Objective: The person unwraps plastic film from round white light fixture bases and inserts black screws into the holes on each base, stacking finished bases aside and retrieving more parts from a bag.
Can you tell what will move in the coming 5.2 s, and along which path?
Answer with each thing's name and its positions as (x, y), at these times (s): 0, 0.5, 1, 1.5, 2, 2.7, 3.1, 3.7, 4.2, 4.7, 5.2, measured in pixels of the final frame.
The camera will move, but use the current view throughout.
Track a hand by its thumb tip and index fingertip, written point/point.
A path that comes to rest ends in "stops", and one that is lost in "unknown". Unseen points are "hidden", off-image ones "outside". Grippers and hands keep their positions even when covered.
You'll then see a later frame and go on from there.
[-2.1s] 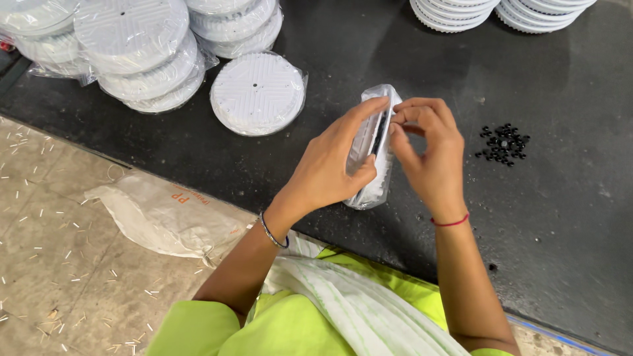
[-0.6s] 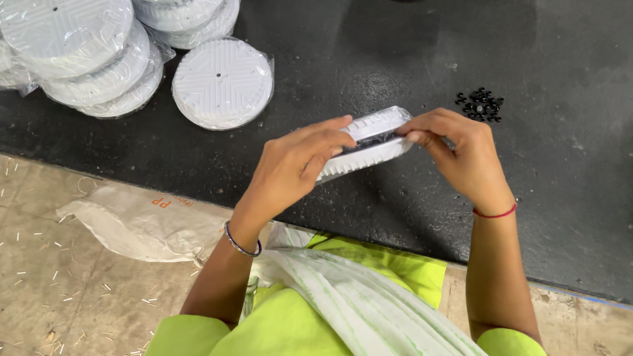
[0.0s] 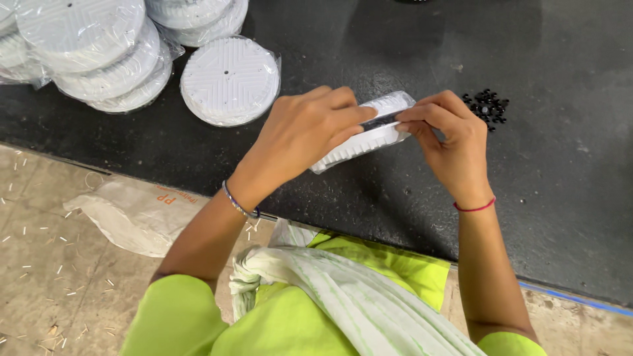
white round ribbed fixture base: (374, 110) (376, 112) (356, 135) (368, 126) (367, 133) (372, 137) (377, 134) (347, 114) (368, 127) (361, 122) (400, 123)
white round ribbed fixture base: (364, 143) (373, 143) (368, 162) (361, 158) hidden hidden hidden (337, 160) (313, 136) (319, 146) hidden
clear plastic film wrapper: (370, 129) (375, 127) (360, 126) (365, 125) (365, 132) (375, 137) (382, 137) (355, 117) (377, 129) (371, 123) (341, 103)
left hand: (357, 132)/(369, 111) (367, 123)/(351, 122) (345, 78)/(330, 84) (385, 67)/(371, 75) (405, 100)/(393, 104) (406, 116)/(394, 118) (354, 85)/(340, 80) (322, 70)/(318, 77) (316, 72)/(312, 76) (323, 81)/(316, 90) (301, 55)/(310, 64)
right hand: (406, 122)/(402, 112) (407, 120)/(402, 117) (421, 127)/(424, 127) (391, 131)/(407, 112) (396, 182)/(390, 162) (421, 154)/(428, 145) (428, 167)/(430, 146) (403, 126)/(399, 113) (467, 150)/(452, 153) (413, 132)/(409, 128) (454, 136)/(450, 131)

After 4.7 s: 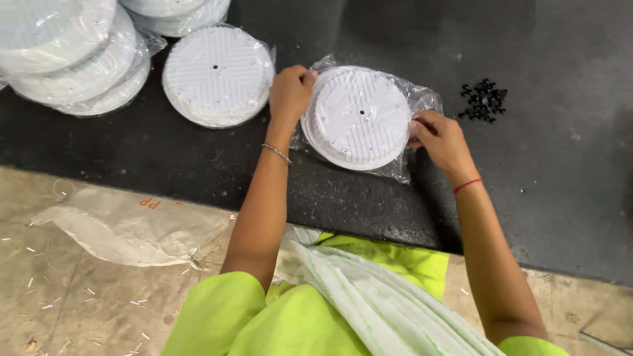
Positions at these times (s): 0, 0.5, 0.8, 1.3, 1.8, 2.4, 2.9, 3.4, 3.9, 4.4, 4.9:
white round ribbed fixture base: (360, 116) (399, 116) (422, 115) (384, 77) (376, 69) stops
clear plastic film wrapper: (368, 116) (337, 95) (329, 102) (329, 139) (63, 233) hidden hidden hidden hidden hidden hidden
white sack with orange print: (133, 227) (133, 227) (133, 227) (133, 227) (133, 227) (148, 215) (165, 209) (198, 217) (179, 219) (181, 237) (138, 217)
left hand: (315, 71)/(308, 81) (292, 44)/(303, 54) (284, 30)/(285, 38) (312, 149)/(325, 118) (65, 248)/(53, 243) (165, 212)/(168, 231) (218, 183)/(219, 179) (238, 208)/(226, 210) (183, 216)/(194, 218) (195, 223)/(197, 226) (166, 157)/(167, 149)
right hand: (411, 123)/(406, 120) (451, 126)/(446, 121) (472, 136)/(466, 129) (431, 98)/(430, 94) (433, 97)/(436, 93) (445, 105)/(442, 105) (442, 106)/(438, 105) (437, 108)/(438, 106) (434, 111)/(434, 109) (428, 123)/(424, 116) (439, 121)/(438, 120)

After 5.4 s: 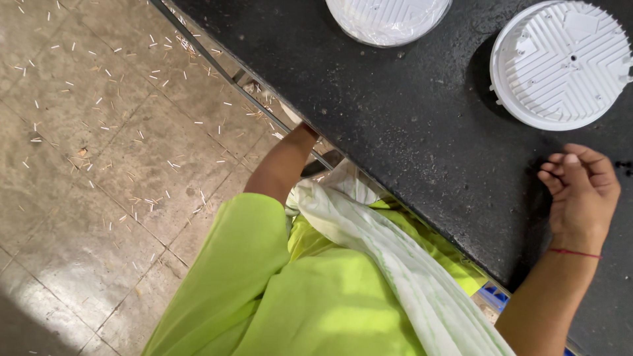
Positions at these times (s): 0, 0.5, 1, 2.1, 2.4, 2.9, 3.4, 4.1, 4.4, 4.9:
white round ribbed fixture base: (564, 64) (564, 64) (564, 64) (564, 64) (564, 64) (555, 66) (550, 67) (542, 109) stops
white sack with orange print: (291, 113) (297, 137) hidden hidden hidden hidden hidden hidden hidden hidden
left hand: (355, 83)/(360, 72) (350, 138)/(354, 125) (358, 123)/(361, 105) (519, 1)/outside outside (495, 11)/(497, 6) (496, 20)/(502, 10) (505, 52)/(510, 45) (511, 37)/(509, 36) (528, 40)/(524, 38)
right hand: (571, 159)/(570, 157) (569, 159)/(568, 157) (561, 162)/(560, 152) outside outside (617, 145)/(624, 141) (605, 149)/(616, 141) (603, 156)/(613, 151) (604, 159)/(612, 154) (605, 158)/(615, 148)

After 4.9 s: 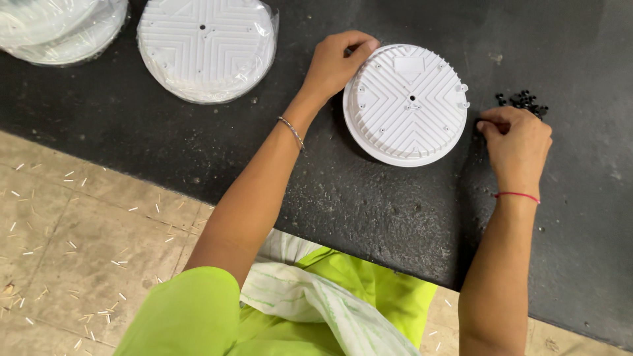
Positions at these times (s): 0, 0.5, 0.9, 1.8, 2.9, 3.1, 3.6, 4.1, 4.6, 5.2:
small black screw plug: (478, 122) (477, 123) (476, 122) (496, 96) (418, 100) stops
left hand: (373, 47)/(373, 45) (371, 49)/(371, 48) (360, 51)/(359, 48) (360, 38)/(359, 37) (368, 36)/(366, 36) (367, 37)/(366, 37) (364, 35)/(363, 36) (360, 32)/(358, 32) (362, 31)/(360, 31) (365, 33)/(363, 33)
right hand: (485, 124)/(488, 113) (482, 126)/(487, 116) (480, 127)/(486, 119) (495, 104)/(503, 92) (421, 108)/(424, 93) (420, 110)/(424, 94) (430, 109)/(423, 94) (426, 116)/(419, 99) (420, 105)/(419, 91) (421, 105)/(418, 95)

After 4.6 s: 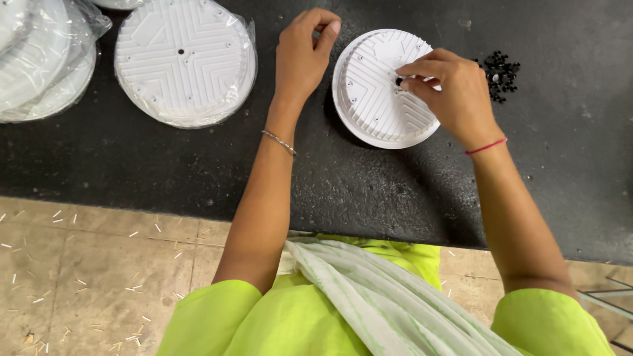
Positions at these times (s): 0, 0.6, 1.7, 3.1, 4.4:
left hand: (337, 22)/(335, 22) (340, 23)/(338, 23) (339, 23)/(336, 24) (341, 26)/(339, 27) (348, 36)/(345, 35)
right hand: (406, 85)/(402, 72) (406, 85)/(402, 76) (408, 82)/(403, 70) (406, 85)/(402, 77) (432, 96)/(400, 88)

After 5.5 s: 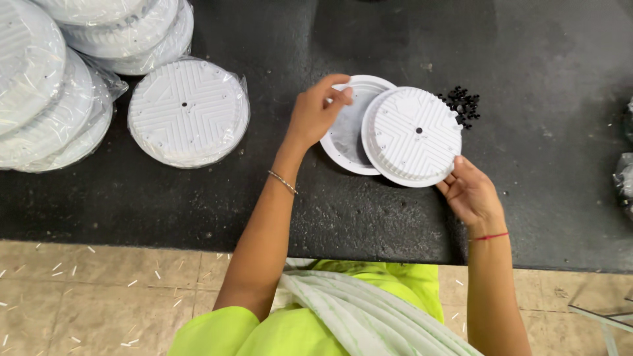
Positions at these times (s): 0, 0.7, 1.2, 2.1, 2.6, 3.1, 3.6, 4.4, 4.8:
white round ribbed fixture base: (413, 135) (452, 24) (450, 58) (450, 58) (450, 58) (450, 58) hidden hidden hidden
small black screw plug: (418, 131) (448, 33) hidden hidden hidden hidden hidden hidden hidden
pile of black screw plugs: (461, 106) (461, 106) (461, 106) (461, 106) (460, 119) (460, 130) (461, 135) stops
small black screw plug: hidden hidden hidden hidden hidden hidden (443, 143) (425, 155) (427, 155)
left hand: (347, 90)/(345, 80) (305, 63)/(307, 65) (311, 66)/(313, 68) (320, 83)/(322, 98) (320, 89)/(315, 100) stops
right hand: (458, 157)/(442, 149) (437, 52)/(437, 43) (379, 169)/(382, 147) (396, 114)/(394, 106) (432, 99)/(439, 84) (462, 135)/(462, 126) (445, 146)/(448, 141) (430, 158)/(431, 149) (432, 160)/(435, 149)

